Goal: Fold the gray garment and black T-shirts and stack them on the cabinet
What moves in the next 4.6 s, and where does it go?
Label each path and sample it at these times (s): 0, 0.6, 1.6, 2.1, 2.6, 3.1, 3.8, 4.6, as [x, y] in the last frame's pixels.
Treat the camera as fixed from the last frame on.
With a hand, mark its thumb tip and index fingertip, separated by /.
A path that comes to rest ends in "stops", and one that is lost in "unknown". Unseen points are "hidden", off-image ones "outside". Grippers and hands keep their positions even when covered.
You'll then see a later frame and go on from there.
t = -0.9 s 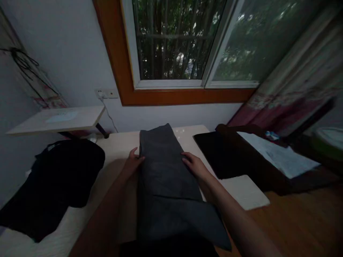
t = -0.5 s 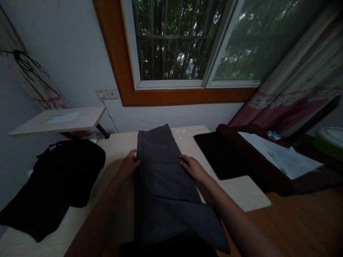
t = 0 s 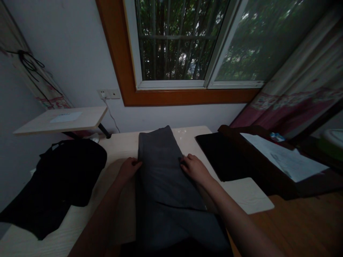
gray garment: [166, 184] [164, 181] [165, 175] [165, 176] [164, 175] [163, 185] [163, 187] [163, 181]
left hand: [141, 162]/[139, 164] [144, 148]/[144, 142] [141, 142]/[144, 141] [142, 143]/[144, 140] [146, 143]/[141, 136] [145, 148]/[143, 138] [144, 141]/[135, 133] [142, 140]/[134, 131]
right hand: [182, 165]/[181, 163] [163, 212]/[164, 204] [147, 197]/[150, 191] [149, 205]/[152, 200] [146, 200]/[150, 198] [145, 166]/[142, 164] [142, 173]/[133, 170] [155, 157]/[150, 154]

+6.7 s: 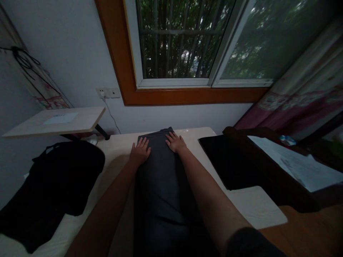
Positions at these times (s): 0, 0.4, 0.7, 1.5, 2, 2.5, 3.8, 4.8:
left hand: [150, 149]/[151, 141] [146, 148]/[142, 139] [142, 147]/[142, 136] [146, 134]/[138, 128] [141, 137]/[144, 128] [156, 150]/[158, 142] [141, 156]/[141, 147] [138, 158]/[134, 149]
right hand: [166, 140]/[166, 135] [174, 143]/[174, 137] [175, 144]/[175, 139] [176, 145]/[175, 140] [176, 145]/[175, 140] [167, 146]/[164, 141] [177, 151]/[176, 143] [178, 155]/[175, 156]

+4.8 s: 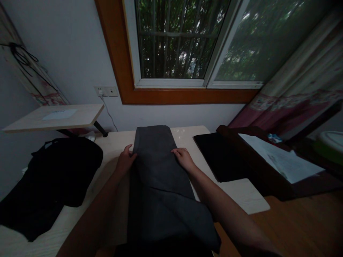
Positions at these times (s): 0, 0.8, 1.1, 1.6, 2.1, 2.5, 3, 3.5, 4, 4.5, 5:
gray garment: [162, 181] [159, 180] [159, 180] [159, 181] [158, 180] [156, 176] [156, 177] [154, 181] [154, 182] [153, 180] [152, 180]
left hand: [136, 154]/[132, 145] [135, 142]/[132, 137] [136, 152]/[136, 146] [135, 155]/[136, 150] [132, 148]/[135, 145] [133, 143]/[134, 140] [133, 165]/[130, 152] [128, 181]/[129, 165] [139, 184]/[146, 171] [127, 195]/[131, 193] [128, 191]/[124, 202]
right hand: [174, 151]/[171, 152] [169, 141]/[166, 141] [173, 152]/[171, 149] [174, 155]/[170, 154] [172, 149]/[168, 149] [169, 145]/[166, 144] [173, 157]/[170, 157] [175, 167]/[176, 171] [159, 197]/[152, 184] [170, 172]/[169, 166] [173, 164]/[172, 155]

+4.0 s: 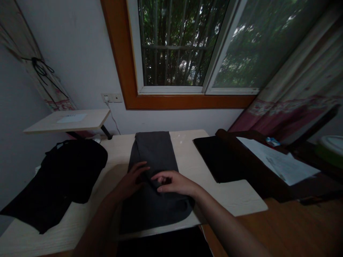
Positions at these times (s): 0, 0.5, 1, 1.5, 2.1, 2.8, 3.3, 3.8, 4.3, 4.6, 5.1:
gray garment: [155, 180] [154, 179] [154, 179] [154, 178] [153, 178] [154, 173] [153, 172] [152, 165] stops
left hand: [142, 183]/[148, 170] [131, 192]/[134, 190] [131, 187]/[128, 198] [128, 187]/[134, 182] [135, 159]/[136, 153] [135, 158]/[135, 150] [135, 162]/[137, 159] [134, 159]/[136, 155] [122, 189]/[133, 180] [124, 192]/[132, 185] [126, 193]/[132, 189]
right hand: [160, 191]/[153, 181] [171, 172]/[169, 166] [174, 165]/[173, 157] [175, 165]/[174, 156] [170, 155]/[170, 149] [171, 152]/[169, 146] [170, 157]/[169, 150] [169, 153]/[168, 147] [171, 174]/[167, 171] [170, 185]/[166, 180] [173, 197]/[171, 191]

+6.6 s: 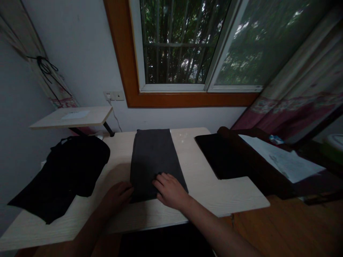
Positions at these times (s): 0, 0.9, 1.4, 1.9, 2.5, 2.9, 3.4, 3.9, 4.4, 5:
gray garment: [155, 163] [156, 164] [156, 165] [156, 166] [157, 165] [156, 165] [156, 165] [156, 168] [156, 173] [155, 161]
left hand: [128, 193]/[133, 190] [136, 199]/[136, 200] [131, 176]/[134, 177] [151, 158]/[150, 150] [128, 170]/[135, 163] [131, 170]/[140, 163] [130, 170]/[141, 168] [124, 182]/[136, 178] [128, 190]/[126, 198] [132, 169]/[137, 167]
right hand: [158, 194]/[153, 185] [192, 194]/[188, 193] [179, 168]/[180, 172] [158, 158]/[159, 148] [182, 162]/[176, 156] [182, 165]/[177, 161] [181, 168]/[177, 167] [186, 174]/[181, 174] [187, 175]/[189, 181] [178, 161]/[175, 163]

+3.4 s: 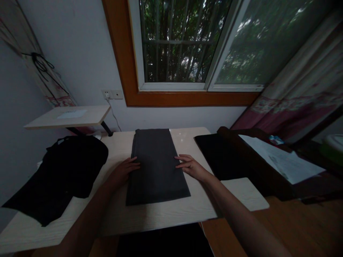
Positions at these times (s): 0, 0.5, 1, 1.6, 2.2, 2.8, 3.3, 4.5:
gray garment: [155, 166] [154, 169] [154, 174] [153, 162] [153, 163] [154, 172] [155, 176] [152, 168]
left hand: [129, 171]/[140, 168] [122, 184]/[134, 179] [126, 192]/[124, 200] [130, 170]/[135, 167] [132, 169]/[136, 167] [132, 183]/[138, 183] [131, 186]/[138, 180] [130, 159]/[131, 158]
right hand: [180, 169]/[176, 168] [186, 176]/[181, 176] [186, 177]/[188, 182] [177, 162]/[175, 163] [177, 164]/[176, 168] [179, 188]/[181, 193] [180, 181]/[176, 180] [170, 160]/[165, 152]

